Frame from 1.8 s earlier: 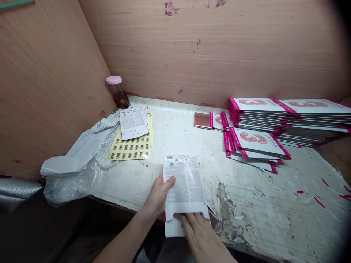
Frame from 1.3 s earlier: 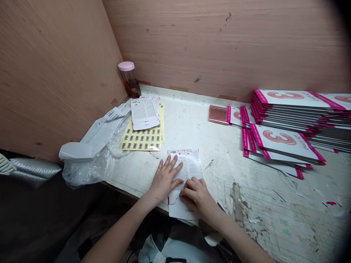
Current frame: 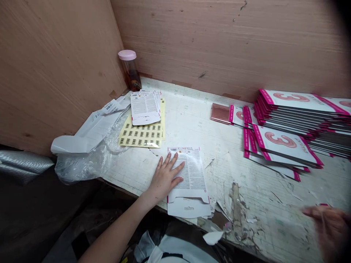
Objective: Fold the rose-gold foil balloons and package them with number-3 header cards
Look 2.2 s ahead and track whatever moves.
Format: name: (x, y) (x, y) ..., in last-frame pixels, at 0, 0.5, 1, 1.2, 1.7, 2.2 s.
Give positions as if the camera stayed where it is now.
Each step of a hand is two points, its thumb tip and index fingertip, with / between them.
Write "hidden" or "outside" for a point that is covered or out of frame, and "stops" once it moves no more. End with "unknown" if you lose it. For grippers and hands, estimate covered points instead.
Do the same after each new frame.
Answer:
left hand: (182, 178)/(186, 165) (187, 231)/(190, 197) (177, 205)/(174, 200) (175, 201)/(168, 189) (181, 213)/(178, 205) (179, 211)/(174, 213)

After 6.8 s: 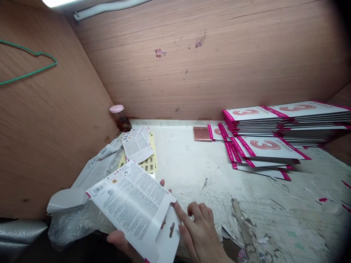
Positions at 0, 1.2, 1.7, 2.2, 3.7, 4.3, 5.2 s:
white and pink number-3 package: (137, 208) hidden hidden (162, 199) (188, 212) (184, 218) (184, 217)
folded rose-gold foil balloon: (201, 133) (194, 125) (194, 145) (193, 233) hidden hidden hidden
right hand: (183, 224)/(174, 202) (196, 124)/(195, 127) unknown

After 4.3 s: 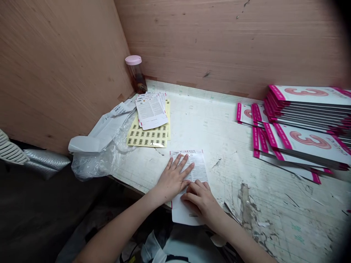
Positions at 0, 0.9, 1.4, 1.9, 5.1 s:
left hand: (191, 180)/(195, 164) (190, 181)/(194, 164) (190, 181)/(194, 164) (193, 210)/(198, 193) (153, 153)/(155, 146)
right hand: (184, 197)/(183, 201) (187, 196)/(187, 199) (201, 198)/(198, 204) unknown

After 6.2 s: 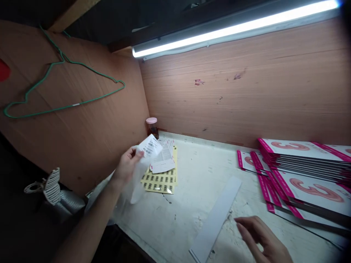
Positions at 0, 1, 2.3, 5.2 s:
long white barcode label strip: (140, 164) (127, 205) (115, 228) (119, 231)
left hand: (144, 149)/(142, 152) (164, 261)/(165, 259) outside outside
right hand: (234, 228)/(233, 222) (171, 262)/(166, 259) outside outside

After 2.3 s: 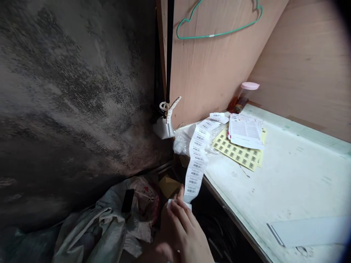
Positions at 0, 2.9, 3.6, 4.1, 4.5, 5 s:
long white barcode label strip: (196, 161) (200, 164) (194, 160) (198, 159) (199, 158) (203, 158)
white barcode sticker: hidden (183, 196) (177, 196) (184, 182) (179, 180) (178, 172)
white barcode sticker: hidden hidden hidden (211, 205) (173, 214) (170, 205)
left hand: (193, 213)/(192, 196) (194, 199)/(198, 195) (201, 203)/(201, 205) (191, 188)/(194, 185) (193, 188)/(195, 186) (202, 185)/(198, 182)
right hand: (167, 231)/(168, 208) (188, 226)/(188, 220) (203, 203)/(199, 200) (207, 220)/(205, 213) (187, 216)/(187, 208) (212, 189)/(216, 185)

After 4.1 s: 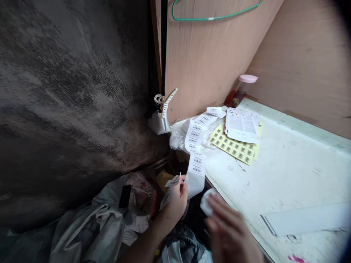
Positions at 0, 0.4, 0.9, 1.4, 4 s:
long white barcode label strip: (195, 155) (195, 154) (213, 151) (214, 148) hidden
white barcode sticker: (180, 178) (176, 176) (174, 168) (182, 174) outside
white barcode sticker: (207, 202) (169, 212) (166, 202) (170, 209) outside
left hand: (187, 184)/(190, 181) (189, 184)/(191, 181) (198, 181)/(195, 178) (204, 186)/(205, 184) outside
right hand: (204, 217)/(202, 210) (184, 213)/(183, 205) (208, 185)/(212, 180) (209, 188)/(206, 182) unknown

